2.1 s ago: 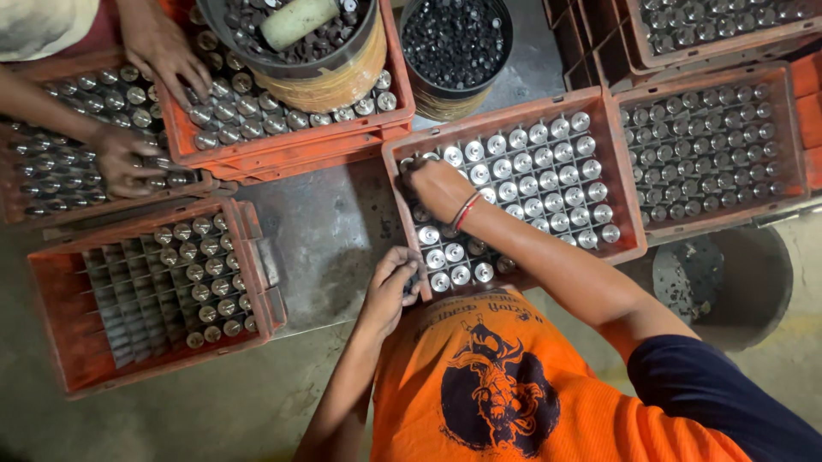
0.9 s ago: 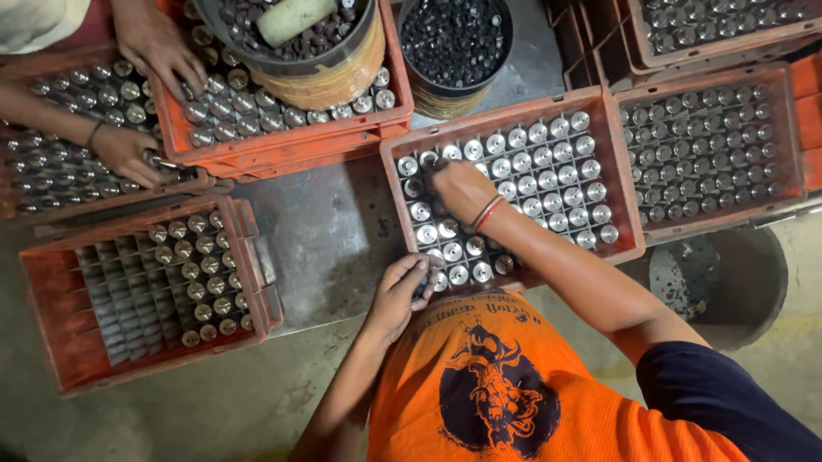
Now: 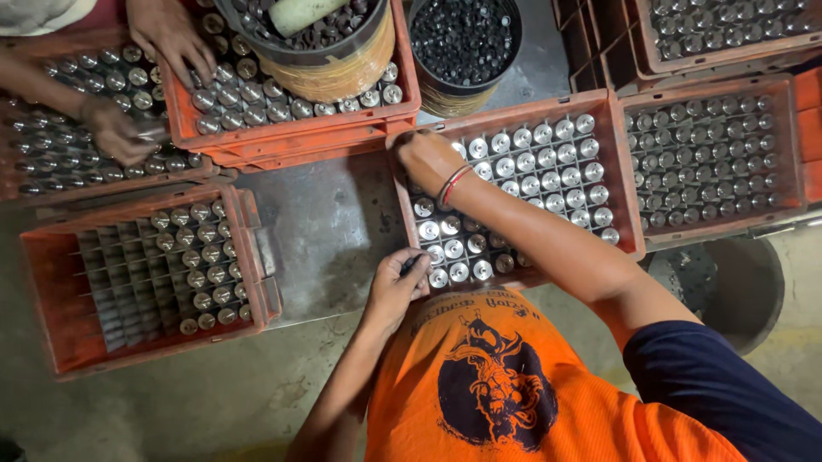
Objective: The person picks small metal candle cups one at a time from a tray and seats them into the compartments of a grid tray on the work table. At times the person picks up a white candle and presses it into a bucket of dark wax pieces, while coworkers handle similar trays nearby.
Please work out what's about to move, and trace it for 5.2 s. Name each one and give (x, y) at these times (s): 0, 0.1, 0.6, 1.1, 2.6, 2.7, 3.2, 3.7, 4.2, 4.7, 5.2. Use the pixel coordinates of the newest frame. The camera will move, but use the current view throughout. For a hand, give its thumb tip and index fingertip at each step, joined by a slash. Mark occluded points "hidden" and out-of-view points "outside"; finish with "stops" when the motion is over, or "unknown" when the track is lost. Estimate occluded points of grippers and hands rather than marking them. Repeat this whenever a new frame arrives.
handful of small dark discs: (411, 267) (412, 264) (398, 262) (413, 269) (413, 313) (413, 313) (414, 271) (402, 259) (406, 255) (390, 259) (390, 257)
left hand: (427, 260)/(431, 262) (428, 258)/(432, 261) (416, 251)/(417, 257) (427, 260)/(429, 269) (412, 291)/(412, 287) (412, 290)/(410, 285) (410, 246)/(418, 250) (405, 234)/(405, 242) (422, 246)/(415, 253) (391, 239)/(398, 241) (395, 244)/(402, 244)
right hand: (409, 162)/(408, 157) (408, 159)/(407, 157) (425, 177)/(420, 172) (435, 274)/(432, 262) (419, 249)/(427, 239) (424, 296)/(420, 283) (445, 214)/(447, 204) (449, 210)/(447, 203) (424, 273)/(415, 240) (441, 228)/(445, 215) (435, 236)/(430, 230)

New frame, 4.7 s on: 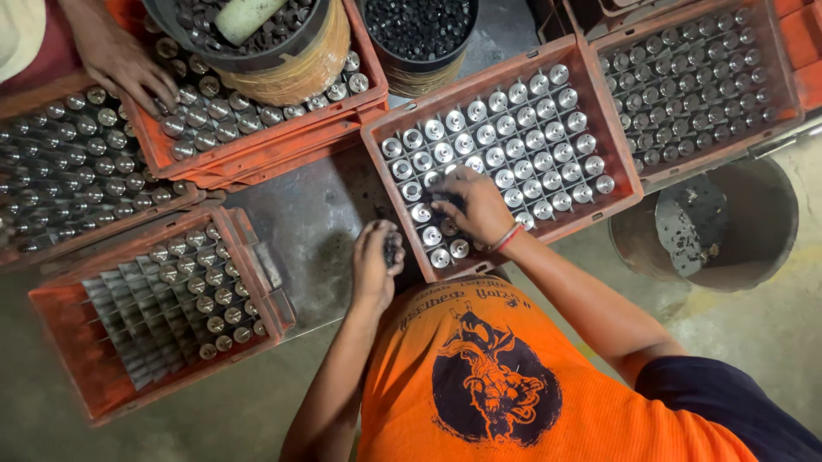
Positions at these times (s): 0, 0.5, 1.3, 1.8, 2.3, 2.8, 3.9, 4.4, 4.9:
handful of small dark discs: (390, 249) (389, 247) (417, 240) (405, 263) (419, 266) (400, 273) (442, 280) (424, 288) (415, 275)
left hand: (388, 229)/(394, 230) (392, 233)/(399, 232) (423, 227)/(428, 231) (403, 241)/(413, 238) (418, 251)/(413, 237) (401, 267)/(405, 256) (435, 264)/(438, 263) (419, 267)/(426, 268) (410, 253)/(417, 257)
right hand: (434, 208)/(435, 194) (431, 218)/(424, 213) (431, 244)/(426, 230) (449, 205)/(443, 199) (435, 258)/(427, 245) (439, 240)/(432, 228) (455, 266)/(453, 254) (456, 222)/(448, 216) (459, 223)/(454, 216)

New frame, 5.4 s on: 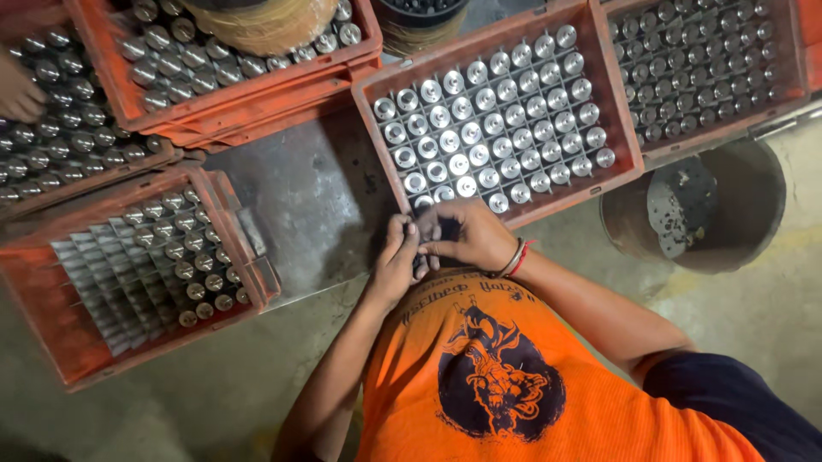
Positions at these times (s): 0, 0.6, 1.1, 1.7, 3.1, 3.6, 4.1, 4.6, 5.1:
handful of small dark discs: (419, 252) (368, 231) (417, 246) (400, 233) (427, 226) (429, 223) (425, 228) (425, 223) (430, 221)
left hand: (415, 224)/(419, 226) (382, 214)/(390, 215) (436, 250)/(423, 227) (406, 231)/(412, 226) (430, 211)/(445, 198) (455, 226)/(448, 221) (430, 226)/(435, 220) (439, 214)/(428, 178) (440, 213)/(439, 185)
right hand: (423, 250)/(419, 223) (438, 238)/(429, 229) (445, 258)/(428, 239) (457, 226)/(450, 214) (485, 218)/(477, 210) (467, 231)/(470, 203) (477, 190)/(464, 180) (461, 211)/(456, 181) (453, 214)/(452, 202)

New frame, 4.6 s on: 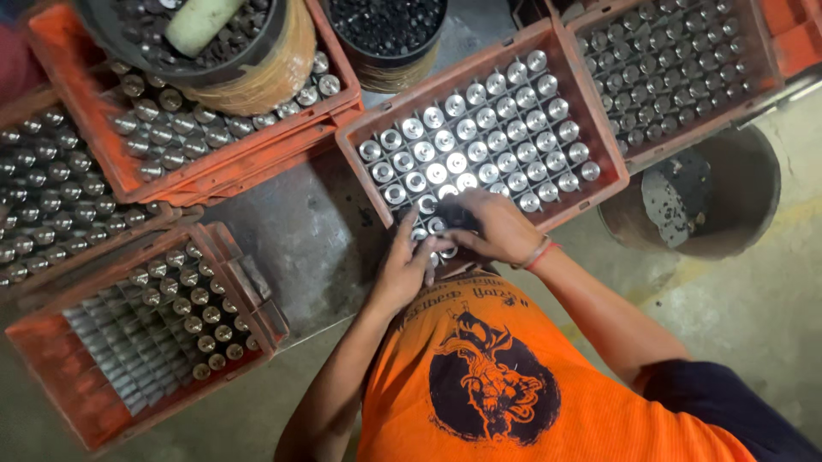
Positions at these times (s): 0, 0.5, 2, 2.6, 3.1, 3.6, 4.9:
handful of small dark discs: (423, 252) (427, 249) (422, 247) (423, 240) (417, 243) (414, 233) (409, 232)
left hand: (435, 241)/(421, 207) (436, 242)/(432, 212) (431, 236)/(436, 233) (409, 220)/(419, 204) (410, 220)/(431, 221) (420, 231)/(426, 219) (417, 223)/(419, 204)
right hand: (456, 238)/(448, 209) (448, 243)/(446, 231) (445, 177)/(436, 170) (424, 252)/(412, 215) (431, 167)/(426, 153) (438, 151)/(430, 141) (406, 144)/(409, 129)

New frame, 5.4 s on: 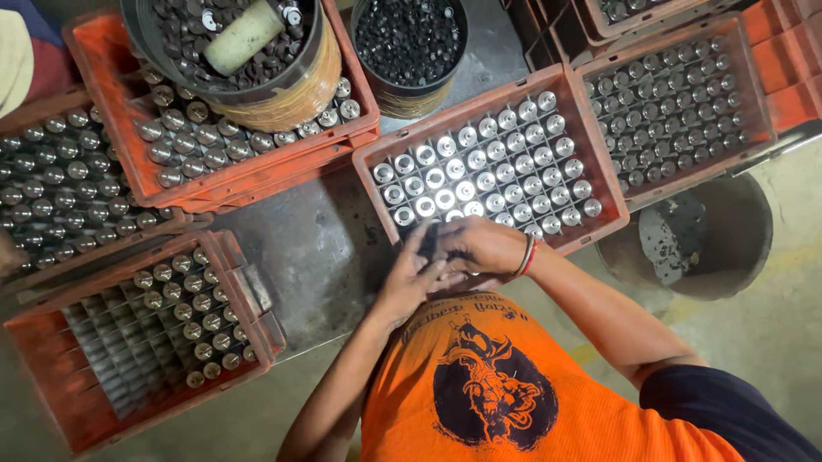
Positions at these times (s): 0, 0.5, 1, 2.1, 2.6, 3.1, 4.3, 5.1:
handful of small dark discs: (429, 249) (407, 250) (419, 239) (420, 265) (414, 261) (404, 263) (397, 250) (391, 273)
left hand: (442, 263)/(428, 221) (424, 245)/(423, 231) (422, 241)/(423, 220) (427, 261)/(438, 254) (423, 257)/(431, 246) (414, 253)/(419, 251) (405, 242)/(411, 235) (395, 257)/(404, 254)
right hand: (446, 272)/(438, 255) (441, 214)/(445, 199) (436, 257)/(434, 239) (452, 145)/(449, 137) (445, 154)/(453, 135) (440, 188)/(452, 171) (525, 237)/(523, 221) (551, 177)/(542, 172)

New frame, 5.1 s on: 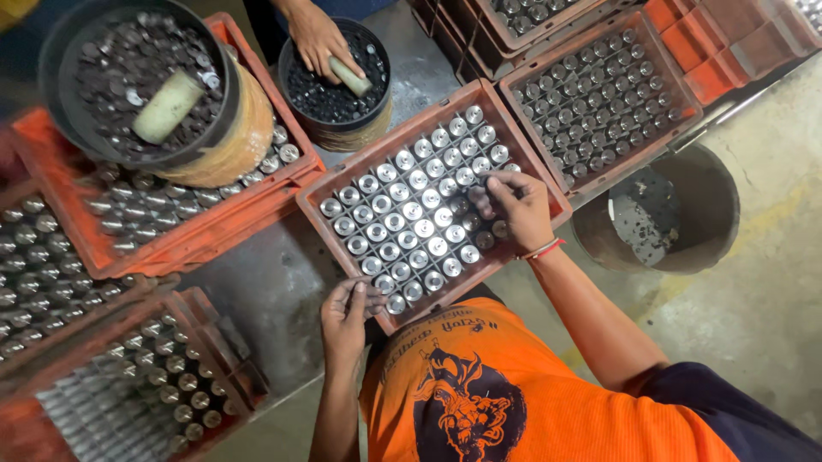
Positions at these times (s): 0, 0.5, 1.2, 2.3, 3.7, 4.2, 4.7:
handful of small dark discs: (360, 302) (392, 286) (410, 237) hidden hidden hidden hidden
left hand: (361, 285)/(370, 281) (395, 280)/(399, 274) (420, 241)/(419, 221) (333, 252)/(331, 242) (154, 269)/(94, 275) (103, 264)/(71, 258) (225, 83)/(223, 93)
right hand: (491, 183)/(482, 180) (501, 206)/(505, 197) (430, 244)/(432, 234) (431, 238)/(424, 232) (423, 250)/(415, 245) (416, 246)/(410, 239) (431, 232)/(426, 227)

